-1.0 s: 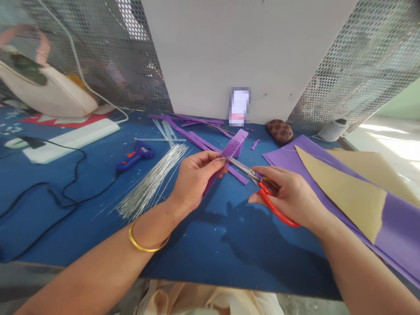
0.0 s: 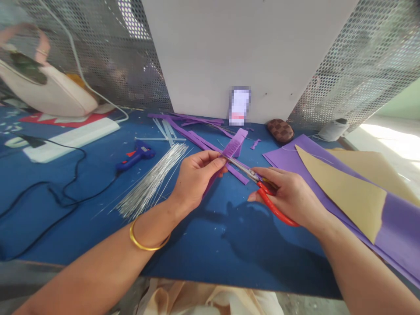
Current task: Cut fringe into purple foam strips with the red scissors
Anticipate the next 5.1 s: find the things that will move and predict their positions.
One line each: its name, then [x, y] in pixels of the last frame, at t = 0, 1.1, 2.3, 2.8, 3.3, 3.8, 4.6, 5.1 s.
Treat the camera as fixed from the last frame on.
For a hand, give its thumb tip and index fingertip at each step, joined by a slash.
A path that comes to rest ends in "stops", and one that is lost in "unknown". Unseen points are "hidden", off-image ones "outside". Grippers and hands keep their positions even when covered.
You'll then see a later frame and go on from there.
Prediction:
red-handled scissors: [262, 186] [274, 185] [271, 205] [266, 203] [264, 204] stops
fringed purple foam strip: [229, 150] [237, 152] [241, 159] [241, 155] stops
left hand: [229, 159]/[228, 162] [240, 160]/[236, 160] [235, 176]/[233, 178] [232, 173]/[231, 174] [230, 174]/[229, 174] [231, 175]/[230, 177] stops
right hand: [247, 196]/[249, 175] [260, 196]/[257, 173] [256, 214]/[255, 188] [251, 214]/[251, 187] [250, 215]/[250, 186] [249, 216]/[249, 190] stops

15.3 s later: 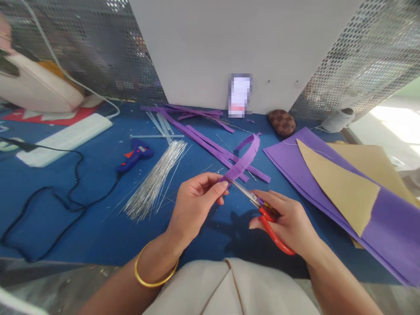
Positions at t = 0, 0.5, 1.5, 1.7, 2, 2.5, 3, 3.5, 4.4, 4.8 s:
red-handled scissors: [263, 211] [261, 211] [261, 207] [266, 200] [263, 187] [261, 192] stops
fringed purple foam strip: [245, 161] [245, 160] [245, 157] [246, 149] [241, 139] [243, 145] stops
left hand: [230, 183]/[229, 184] [230, 183]/[229, 184] [231, 179]/[230, 181] [235, 169]/[233, 172] [232, 157]/[231, 162] [231, 166]/[230, 170] stops
right hand: [248, 223]/[248, 197] [247, 224]/[247, 195] [246, 220]/[247, 194] [251, 212]/[252, 186] [249, 197]/[250, 177] [249, 201]/[248, 183] stops

